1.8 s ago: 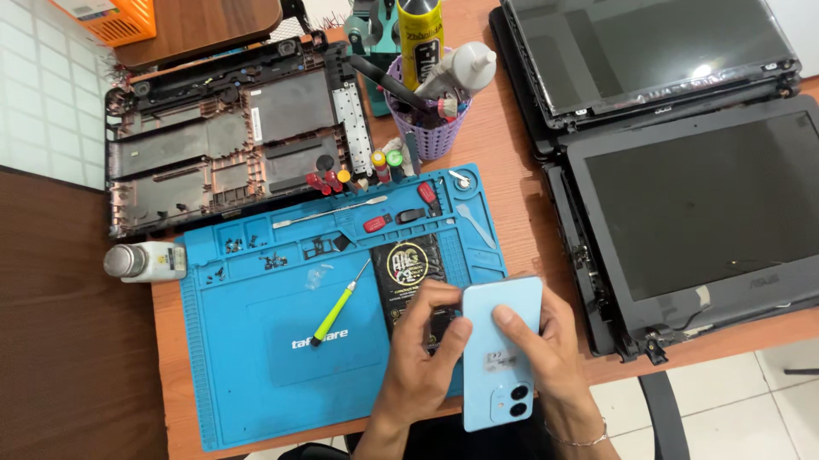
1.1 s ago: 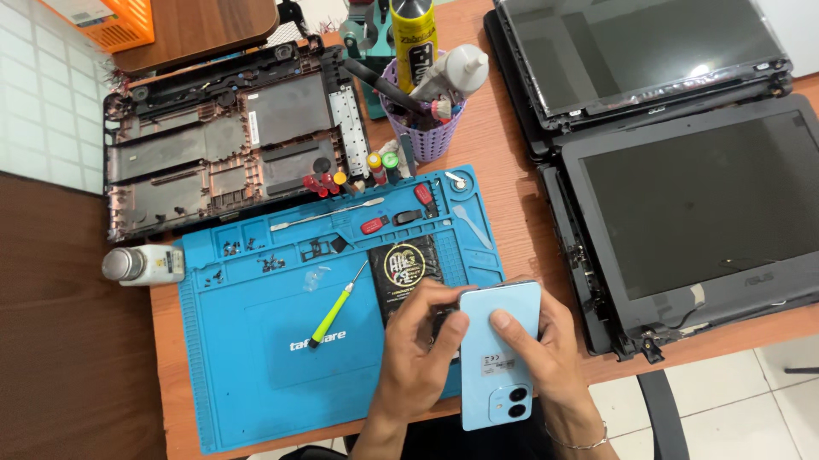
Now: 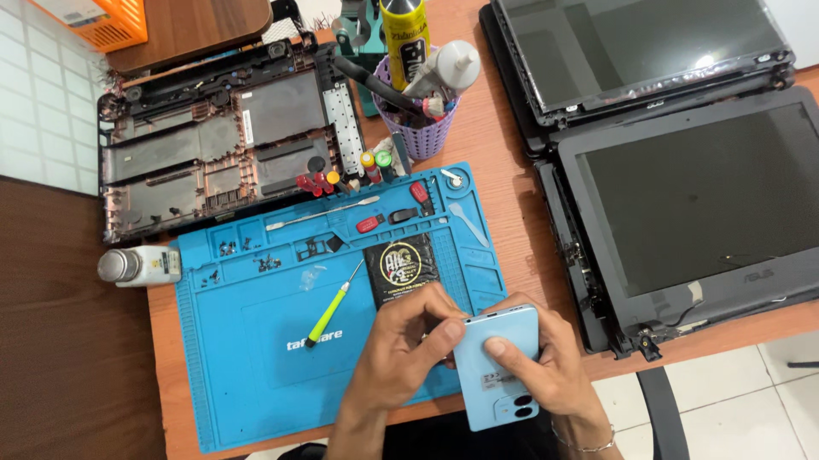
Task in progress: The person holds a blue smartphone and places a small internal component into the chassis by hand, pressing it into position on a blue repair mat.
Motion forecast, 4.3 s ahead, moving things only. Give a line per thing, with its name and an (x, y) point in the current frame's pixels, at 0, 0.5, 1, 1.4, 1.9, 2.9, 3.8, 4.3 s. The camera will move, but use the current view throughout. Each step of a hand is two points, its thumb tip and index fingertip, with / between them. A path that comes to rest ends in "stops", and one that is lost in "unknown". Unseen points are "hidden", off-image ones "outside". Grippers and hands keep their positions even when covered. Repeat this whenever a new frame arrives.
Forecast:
light blue smartphone: (495, 367) (498, 368) (494, 370) (494, 369) (478, 368) stops
left hand: (460, 325)/(457, 333) (457, 343)/(450, 335) (465, 348)/(453, 340) (472, 349)/(454, 320) (436, 277)/(427, 294) (470, 281)/(471, 262) (476, 323)/(467, 270) (479, 330)/(461, 265)
right hand: (491, 342)/(487, 329) (487, 350)/(482, 333) (483, 358)/(478, 341) (483, 354)/(477, 340) (472, 359)/(468, 341) (454, 352)/(450, 336) (457, 345)/(457, 330) (459, 346)/(453, 325)

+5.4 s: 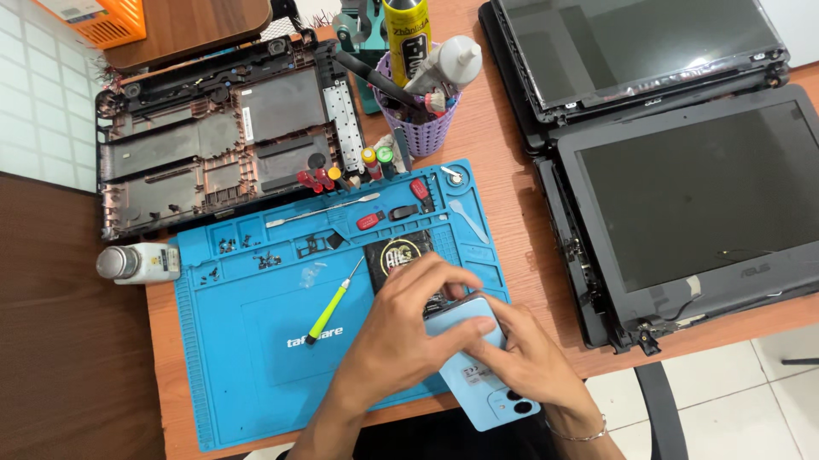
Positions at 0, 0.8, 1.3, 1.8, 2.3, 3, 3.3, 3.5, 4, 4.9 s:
left hand: (483, 320)/(470, 295) (468, 306)/(474, 296) (458, 279)/(448, 278) (469, 285)/(472, 267) (467, 305)/(467, 298) (467, 308)/(452, 305) (451, 308)/(456, 305) (470, 302)/(450, 307) (450, 315)/(440, 310) (464, 307)/(435, 317)
right hand: (462, 340)/(459, 312) (457, 339)/(448, 312) (450, 339)/(450, 327) (451, 340)/(451, 326) (454, 347)/(447, 319) (445, 348)/(438, 307) (450, 347)/(444, 321) (441, 354)/(442, 320) (457, 331)/(451, 324) (477, 323)/(465, 308)

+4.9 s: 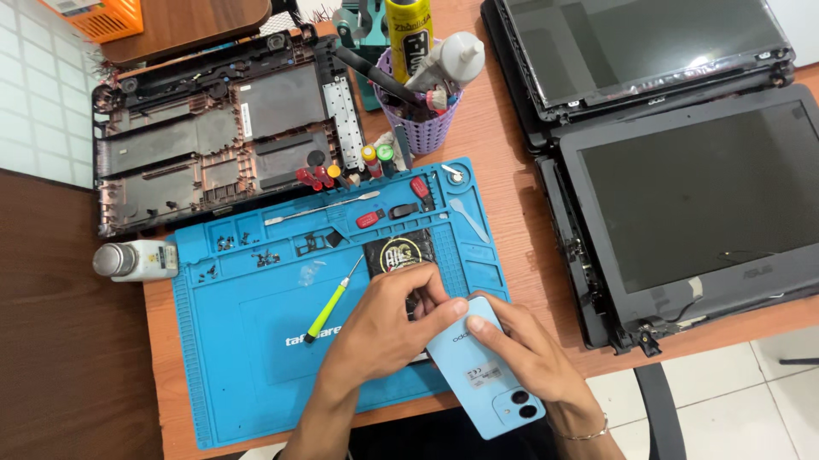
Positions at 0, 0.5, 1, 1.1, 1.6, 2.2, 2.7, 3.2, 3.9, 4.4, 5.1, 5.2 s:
light blue smartphone: (484, 367) (488, 360) (478, 371) (483, 363) (481, 364) (494, 347) (500, 343) (495, 340) (494, 336) stops
left hand: (464, 306)/(435, 317) (456, 306)/(447, 305) (475, 299)/(437, 310) (459, 303)/(447, 307) (459, 306)/(447, 308) (449, 295)/(457, 289) (427, 266)/(435, 287) (466, 281)/(464, 274) (459, 283)/(467, 266) (461, 277)/(467, 267) (463, 278)/(467, 259) (471, 284)/(468, 263)
right hand: (476, 323)/(464, 308) (480, 312)/(468, 318) (469, 323)/(453, 318) (478, 314)/(462, 318) (474, 317)/(463, 323) (497, 298)/(476, 299) (508, 288)/(479, 288) (510, 293)/(491, 290) (511, 287)/(491, 282) (514, 283)/(493, 278) stops

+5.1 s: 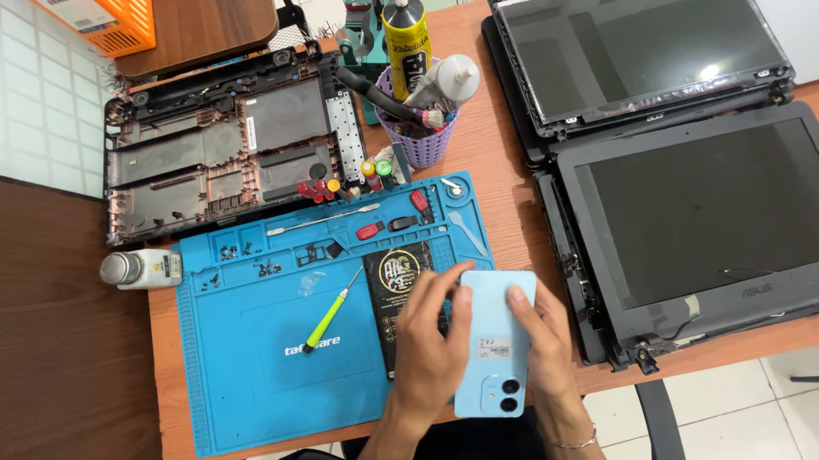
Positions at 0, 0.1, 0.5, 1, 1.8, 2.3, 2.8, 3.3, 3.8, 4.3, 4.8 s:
left hand: (462, 289)/(466, 271) (469, 296)/(468, 275) (463, 288)/(464, 274) (453, 283)/(459, 272) (437, 273)/(439, 292) (423, 264)/(417, 255) (462, 340)/(455, 272) (446, 333)/(441, 262) (445, 309)/(433, 253) (470, 300)/(454, 281) (465, 300)/(470, 306)
right hand: (514, 291)/(493, 286) (514, 291)/(492, 288) (508, 295)/(488, 288) (506, 293)/(485, 293) (514, 292)/(483, 288) (505, 296)/(474, 292) (509, 289)/(485, 289) (515, 291)/(486, 286) (516, 285)/(487, 280) (510, 287)/(485, 281) (521, 278)/(498, 278)

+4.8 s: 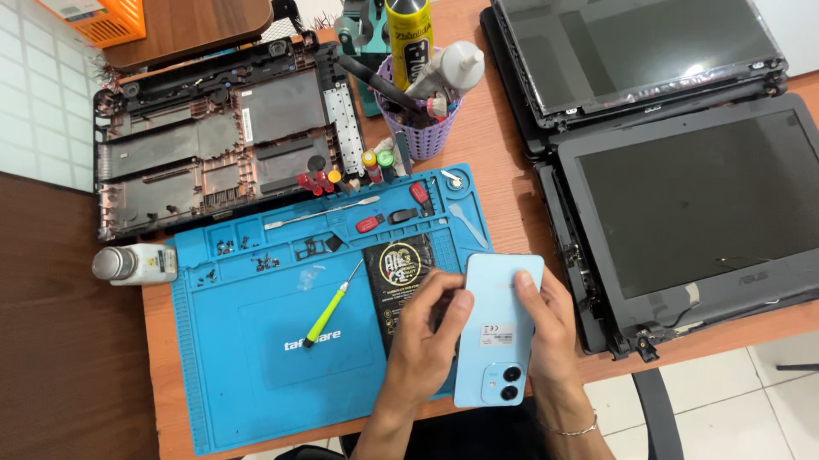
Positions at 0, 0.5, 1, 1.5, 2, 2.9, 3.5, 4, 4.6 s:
light blue smartphone: (496, 331) (501, 324) (506, 325) (516, 325) (517, 330) (506, 321) (507, 319) (510, 323) (516, 318)
left hand: (467, 296)/(472, 302) (473, 301)/(478, 278) (470, 329)/(464, 342) (480, 350)/(479, 343) (492, 332)/(479, 347) (471, 308)/(448, 337) (470, 295)/(451, 327) (472, 309)/(457, 335) (482, 310)/(469, 283)
right hand: (522, 275)/(498, 274) (531, 271)/(506, 261) (545, 275)/(506, 260) (514, 303)/(518, 269) (516, 313)/(518, 278) (492, 306)/(501, 270) (487, 302)/(503, 268) (497, 307)/(505, 271) (505, 303)/(514, 264)

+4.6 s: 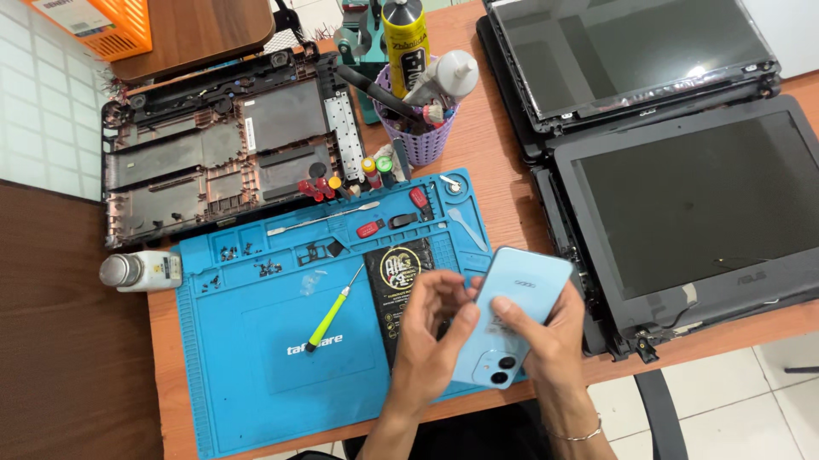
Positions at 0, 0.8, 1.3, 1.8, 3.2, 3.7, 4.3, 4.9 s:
light blue smartphone: (511, 318) (486, 331) (489, 326) (480, 340) (486, 346) (473, 355) stops
left hand: (477, 310)/(463, 285) (452, 305)/(440, 276) (451, 328)/(442, 286) (443, 270)/(431, 282) (431, 287)/(438, 261) (434, 282)/(436, 302) (439, 300)/(444, 308) (448, 323)/(450, 291)
right hand: (499, 303)/(508, 265) (473, 310)/(484, 276) (477, 305)/(483, 270) (466, 321)/(476, 283) (469, 330)/(478, 291) (456, 343)/(464, 305) stops

